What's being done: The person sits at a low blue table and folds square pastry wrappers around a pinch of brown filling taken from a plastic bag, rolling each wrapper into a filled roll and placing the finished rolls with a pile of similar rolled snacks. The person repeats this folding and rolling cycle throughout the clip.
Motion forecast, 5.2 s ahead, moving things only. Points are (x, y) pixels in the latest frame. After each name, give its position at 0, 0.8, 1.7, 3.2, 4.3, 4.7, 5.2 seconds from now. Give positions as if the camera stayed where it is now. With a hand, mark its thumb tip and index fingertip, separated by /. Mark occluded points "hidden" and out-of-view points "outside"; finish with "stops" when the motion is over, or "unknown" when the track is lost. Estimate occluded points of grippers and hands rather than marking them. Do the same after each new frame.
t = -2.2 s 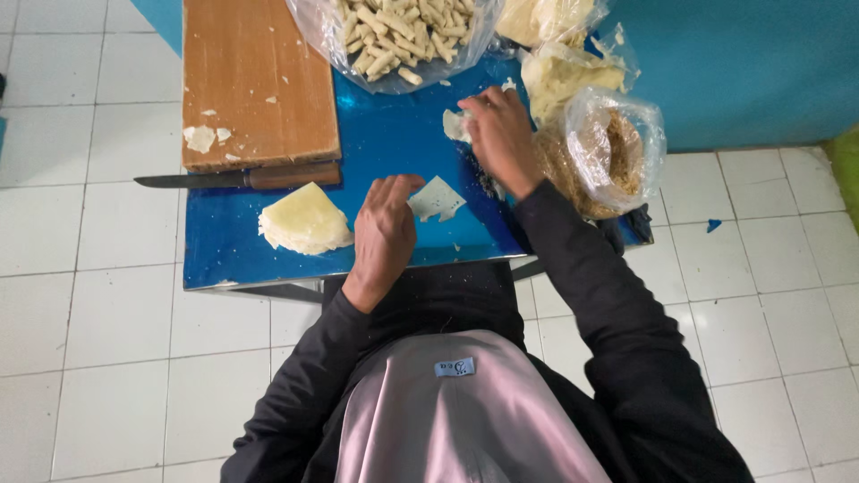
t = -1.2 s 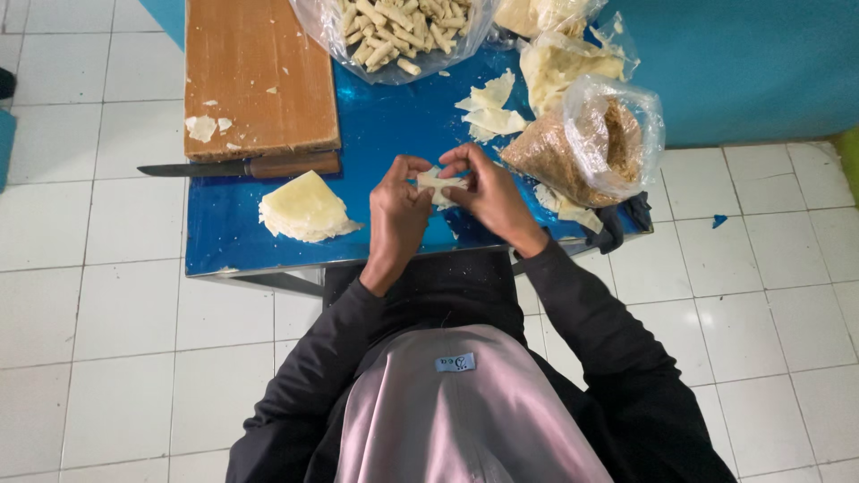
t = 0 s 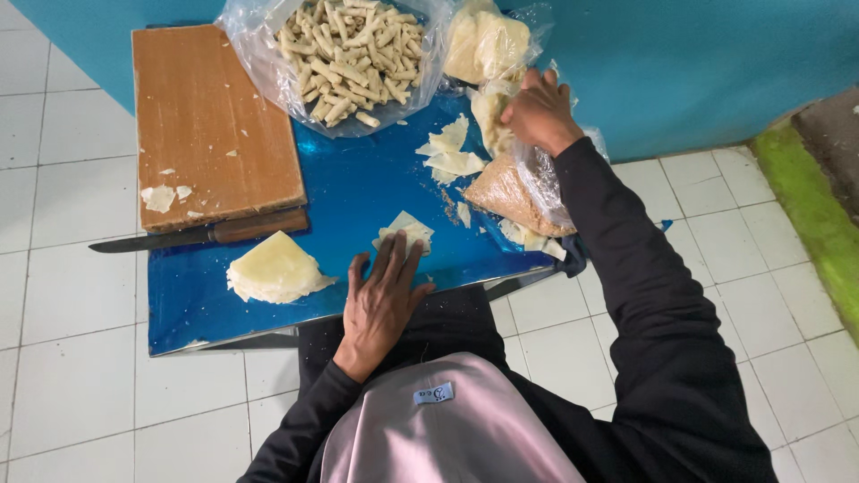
left hand: (431, 287)/(417, 242) (431, 287)/(406, 244) (422, 285)/(406, 250) (396, 242)/(390, 229) (395, 248)/(395, 224) (400, 253)/(397, 229) (398, 260)/(396, 228)
right hand: (519, 124)/(504, 127) (435, 224)/(406, 208) (477, 197)/(468, 190) (432, 241)/(403, 234) (449, 244)/(428, 225) (440, 243)/(419, 227) (442, 242)/(425, 215)

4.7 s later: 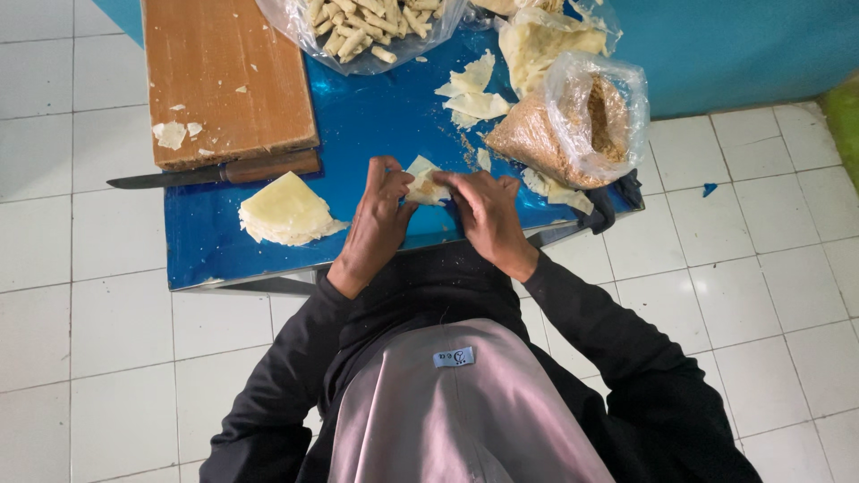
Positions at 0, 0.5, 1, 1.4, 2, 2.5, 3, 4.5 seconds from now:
pale pastry wrapper: (425, 182) (425, 183) (424, 183) (424, 178) (420, 183) (422, 174) (422, 172) (422, 160)
left hand: (416, 205)/(413, 178) (414, 211)/(411, 177) (422, 212)/(416, 180) (419, 188)/(422, 186) (416, 205)/(419, 179) (418, 172)/(415, 165) (421, 182)/(416, 174) (417, 171)/(415, 153)
right hand: (458, 195)/(436, 176) (459, 194)/(443, 164) (448, 194)/(435, 180) (437, 179)/(435, 174) (430, 202)/(427, 182) (426, 176)/(432, 171) (425, 179)/(426, 171) (445, 166)/(426, 150)

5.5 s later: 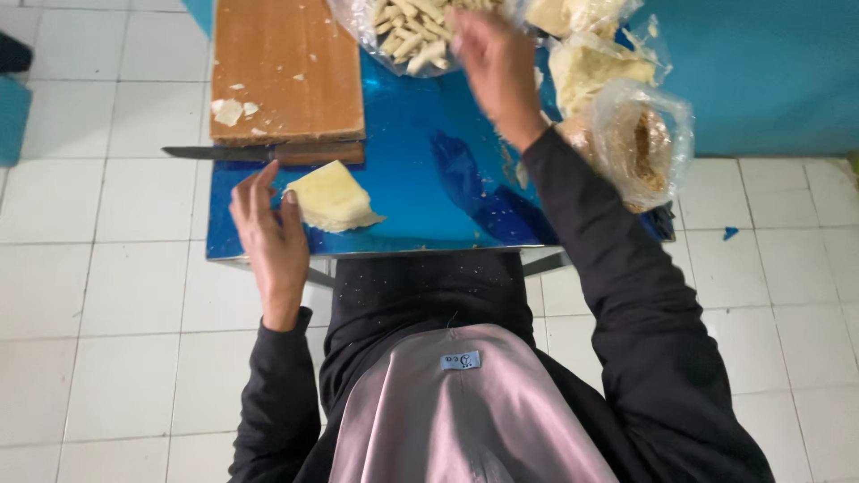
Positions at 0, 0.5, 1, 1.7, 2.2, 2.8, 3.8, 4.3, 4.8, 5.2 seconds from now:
pale pastry wrapper: hidden hidden (321, 176) (324, 176) (328, 174) (432, 139) (437, 134) stops
pale pastry wrapper: hidden hidden hidden hidden hidden hidden (383, 156) (440, 152) stops
pale pastry wrapper: hidden hidden hidden hidden hidden (332, 187) (327, 189) (354, 184) (417, 183) (433, 180)
left hand: (289, 195)/(277, 165) (306, 206)/(297, 177) (337, 192)/(317, 196) (337, 189)/(323, 197) (335, 189)/(321, 197) (326, 187)/(314, 200) (308, 181)/(302, 204) (332, 180)/(340, 186) (404, 181)/(411, 193) (414, 176)/(425, 181)
right hand: (449, 33)/(447, 11) (326, 199)/(331, 191) (345, 182)/(345, 184) (351, 177)/(355, 180) (345, 177)/(346, 180) (444, 147)/(444, 139) (411, 146)/(407, 142) (449, 168)/(446, 162) (443, 177)/(443, 159) (442, 180)/(437, 171)

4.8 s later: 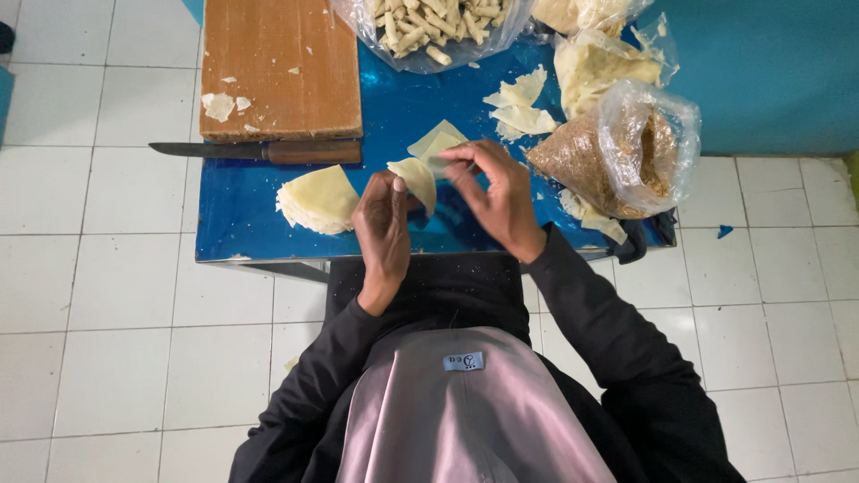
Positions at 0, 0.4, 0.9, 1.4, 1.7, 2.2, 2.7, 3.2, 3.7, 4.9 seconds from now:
pale pastry wrapper: hidden hidden hidden hidden hidden (489, 137) (441, 167) (448, 156) stops
pale pastry wrapper: (416, 182) (433, 180) (439, 188) (439, 189) (440, 194) (384, 177) (390, 169) (447, 183) (451, 179) (455, 175)
left hand: (403, 181)/(410, 193) (413, 176)/(424, 181) (428, 178)/(420, 183) (427, 175)/(421, 185) (431, 185)/(425, 194) (351, 176)/(359, 187) (379, 174)/(345, 148) (428, 179)/(407, 148) (444, 196)/(442, 172) (449, 215)/(447, 189)
right hand: (443, 177)/(443, 159) (441, 180)/(437, 171) (448, 184)/(437, 181) (451, 188)/(439, 184) (459, 181)/(447, 183) (494, 134)/(491, 132) (441, 191)/(438, 179) (456, 169)/(462, 167) (456, 170)/(460, 162) (613, 66)/(610, 53)

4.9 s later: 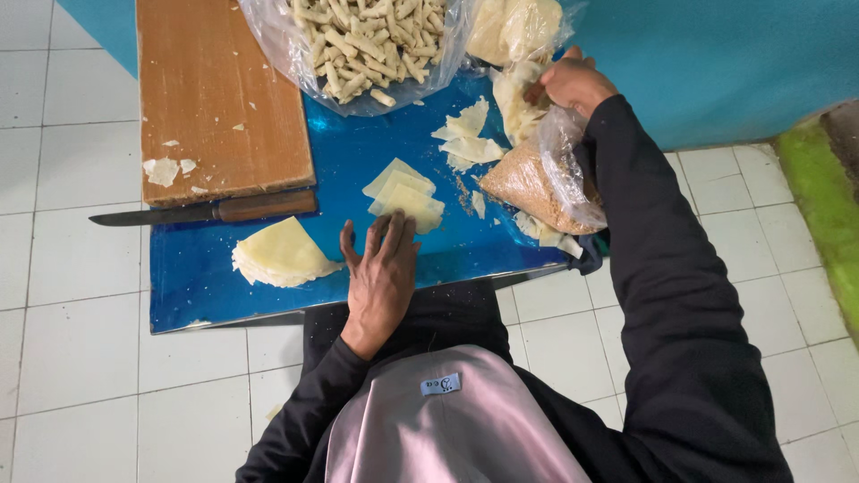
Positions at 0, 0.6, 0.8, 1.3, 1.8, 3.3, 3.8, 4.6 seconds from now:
left hand: (415, 247)/(410, 221) (416, 246)/(411, 220) (415, 246)/(409, 218) (413, 244)/(405, 215) (414, 242)/(404, 215) (411, 242)/(404, 217) (408, 240)/(400, 216) (382, 230)/(373, 219)
right hand: (552, 87)/(548, 75) (545, 107)/(524, 111) (539, 103)/(517, 113) (463, 158)/(431, 169) (445, 183)/(410, 169) (452, 158)/(398, 149) (471, 147)/(437, 130) (581, 183)/(585, 182)

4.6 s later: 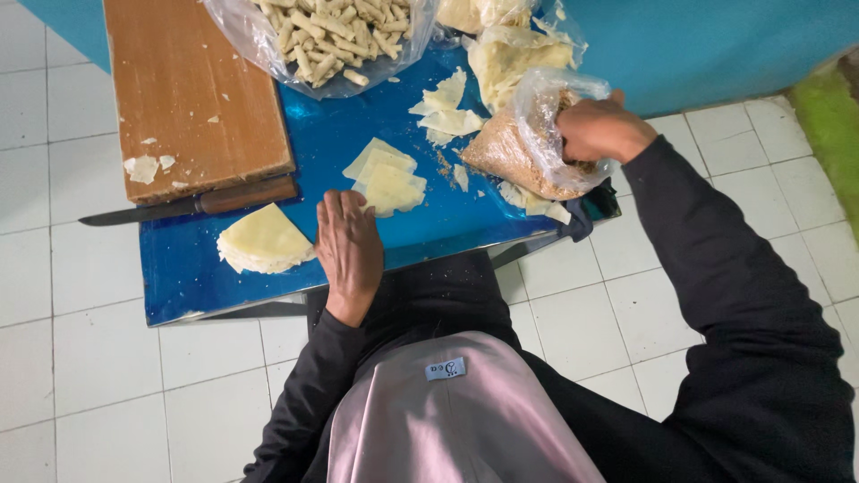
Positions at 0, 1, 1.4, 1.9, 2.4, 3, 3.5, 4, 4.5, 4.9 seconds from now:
left hand: (371, 213)/(362, 203) (377, 196)/(365, 181) (392, 218)/(381, 188) (389, 226)/(373, 200) (389, 229)/(376, 204) (396, 226)/(384, 196) (404, 223)/(389, 185) (405, 223)/(390, 193) (392, 204)/(387, 196) (378, 190)/(381, 188)
right hand: (574, 151)/(578, 149) (427, 201)/(395, 191) (428, 207)/(418, 204) (431, 182)/(430, 170) (423, 200)/(428, 195) (424, 197)/(408, 191) (422, 198)/(421, 186) (421, 204)/(406, 190) (406, 183)/(414, 184) (403, 197)/(398, 189)

